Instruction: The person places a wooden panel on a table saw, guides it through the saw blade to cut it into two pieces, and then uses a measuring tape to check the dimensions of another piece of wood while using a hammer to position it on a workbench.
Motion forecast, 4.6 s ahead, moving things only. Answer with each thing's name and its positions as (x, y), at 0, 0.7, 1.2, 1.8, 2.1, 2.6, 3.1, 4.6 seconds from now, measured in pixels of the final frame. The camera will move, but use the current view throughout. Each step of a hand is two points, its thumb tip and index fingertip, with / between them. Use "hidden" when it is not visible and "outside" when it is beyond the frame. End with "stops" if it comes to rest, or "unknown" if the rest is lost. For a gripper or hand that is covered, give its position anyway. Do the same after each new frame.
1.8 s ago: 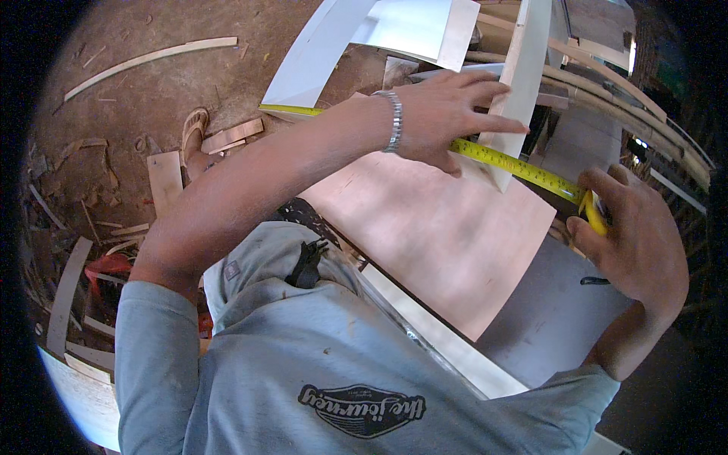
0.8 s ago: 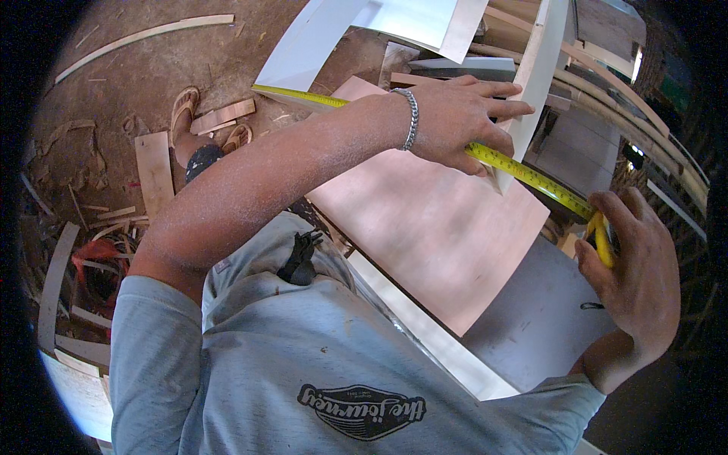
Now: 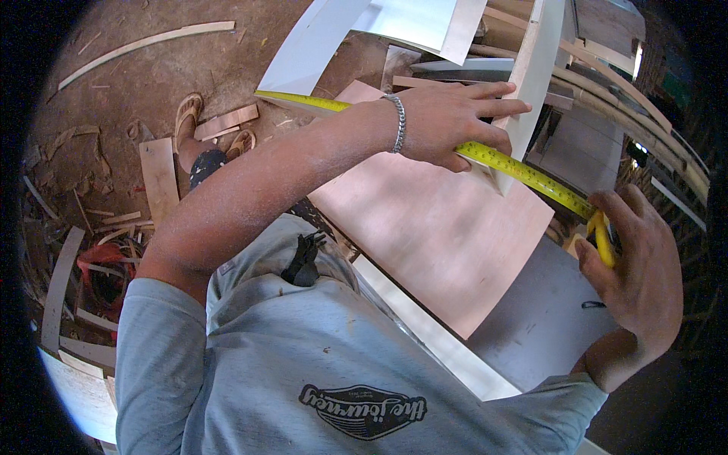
yellow tape measure: (604, 238) (612, 228) (610, 235) (612, 236) (612, 234) (606, 236) (573, 33) hidden
left hand: (461, 160)/(502, 153) (463, 156)/(503, 143) (483, 167)/(499, 146) (486, 168)/(502, 144) (477, 165)/(503, 143) (384, 151)/(405, 121) (300, 50)/(306, 34) unknown
right hand: (592, 253)/(606, 205) (602, 241)/(616, 195) (599, 249)/(615, 198) (601, 251)/(618, 195) (601, 250)/(618, 196) (598, 248)/(612, 206) (606, 48)/outside unknown

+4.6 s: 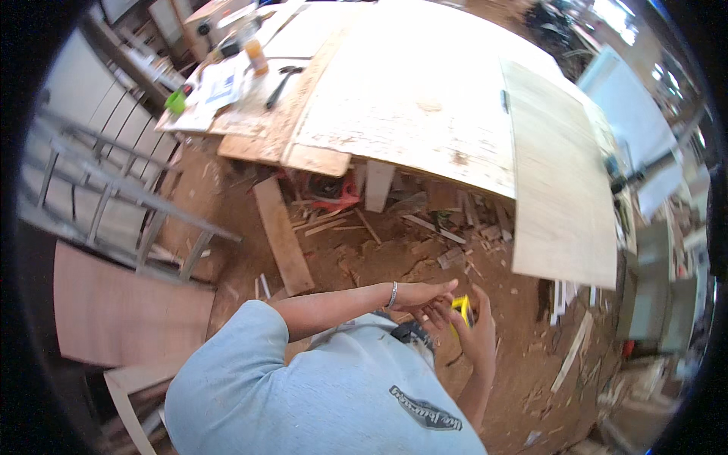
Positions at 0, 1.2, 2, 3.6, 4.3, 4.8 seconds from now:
yellow tape measure: (461, 309) (180, 122) (189, 106) stops
black claw hammer: (280, 85) (280, 85) (280, 85) (306, 141) (338, 79) (342, 95)
long wooden T-shaped saw fence: (305, 91) (305, 91) (296, 65) (302, 94) (311, 60) (308, 63)
left hand: (456, 281)/(456, 312) (190, 121)/(174, 121) (268, 104)/(262, 100) (290, 91)/(289, 101) (293, 94)/(287, 103) (296, 93)/(290, 101)
right hand: (451, 314)/(473, 289) (364, 161)/(374, 166) (302, 125)/(311, 131) (294, 104)/(296, 106) (333, 55)/(332, 57) (330, 63)/(332, 65)

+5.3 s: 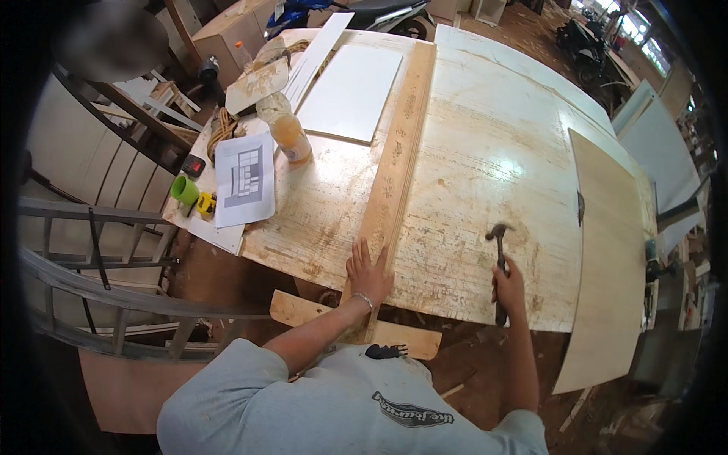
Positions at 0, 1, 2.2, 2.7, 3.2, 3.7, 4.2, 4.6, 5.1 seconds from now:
black claw hammer: (500, 271) (435, 229) stops
long wooden T-shaped saw fence: (396, 165) (368, 186) stops
white rectangular panel: (353, 91) (347, 96) (420, 150) (424, 158) (449, 151) (639, 329) outside (481, 357) hidden
plastic bottle of amber liquid with a flat board top: (286, 130) (286, 130) (245, 164) (176, 109) (184, 128) (169, 135) stops
left hand: (391, 273)/(384, 244) (319, 114)/(296, 112) (226, 157)/(235, 171) (173, 98)/(162, 103) (189, 120)/(178, 121) (302, 189)/(297, 181) (340, 176)/(340, 167) (344, 225)/(346, 213) (305, 263)/(298, 245)
right hand: (492, 266)/(497, 254) (362, 143)/(376, 136) (471, 191)/(465, 180) (470, 206)/(468, 198) (498, 202)/(500, 191) (624, 399)/(622, 399) outside (486, 372)/(483, 374) (447, 314)/(439, 313)

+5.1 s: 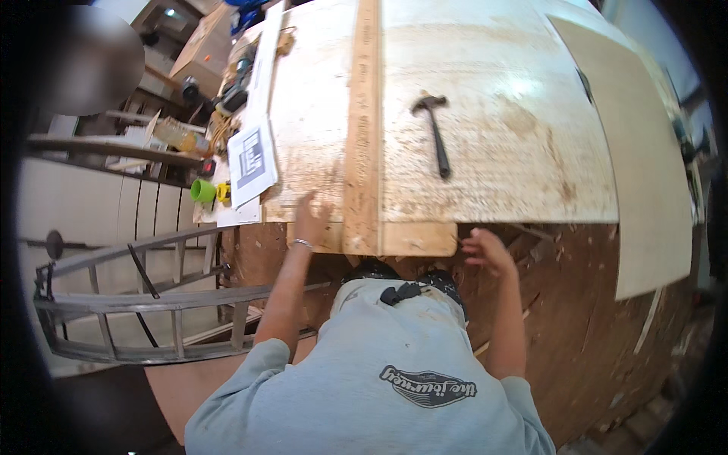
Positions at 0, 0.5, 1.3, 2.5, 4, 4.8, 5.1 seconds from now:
yellow tape measure: (224, 191) (224, 191) (208, 193) (598, 273) (644, 129) (640, 117) (644, 117)
long wooden T-shaped saw fence: (364, 131) (310, 142) (294, 127) (312, 111) stops
left hand: (324, 206)/(314, 191) (301, 224)/(295, 208) (217, 189)/(209, 187) (304, 21)/(297, 15) (503, 83)/(503, 81) (498, 81)/(497, 77) (493, 83)/(497, 73)
right hand: (479, 232)/(473, 234) (386, 236)/(391, 237) (354, 229)/(374, 214) (576, 287)/(577, 265) (639, 136)/(639, 125) (633, 119)/(634, 110) (635, 126)/(642, 115)

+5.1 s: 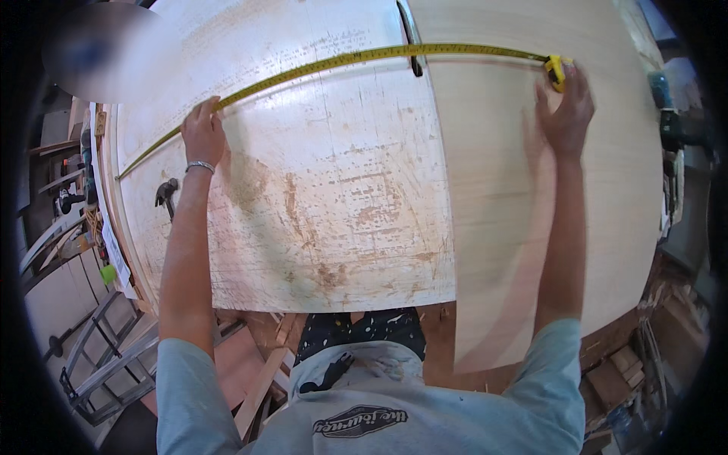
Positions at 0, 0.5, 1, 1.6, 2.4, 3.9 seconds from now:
yellow tape measure: (555, 72) (564, 90) (564, 90) (564, 90) (564, 90) (535, 71)
black claw hammer: (168, 201) (168, 201) (168, 201) (168, 201) (191, 223) (200, 185)
long wooden T-shaped saw fence: (114, 210) (114, 210) (114, 210) (119, 221) (115, 195) (115, 195)
left hand: (214, 118)/(217, 98) (240, 312)/(232, 296) (175, 314)/(186, 304) (167, 301)/(171, 296) (170, 326)/(181, 320) (226, 109)/(227, 100)
right hand: (536, 84)/(558, 61) (422, 256)/(432, 239) (168, 289)/(160, 271) (153, 283)/(143, 262) (213, 272)/(214, 264) (533, 78)/(551, 50)

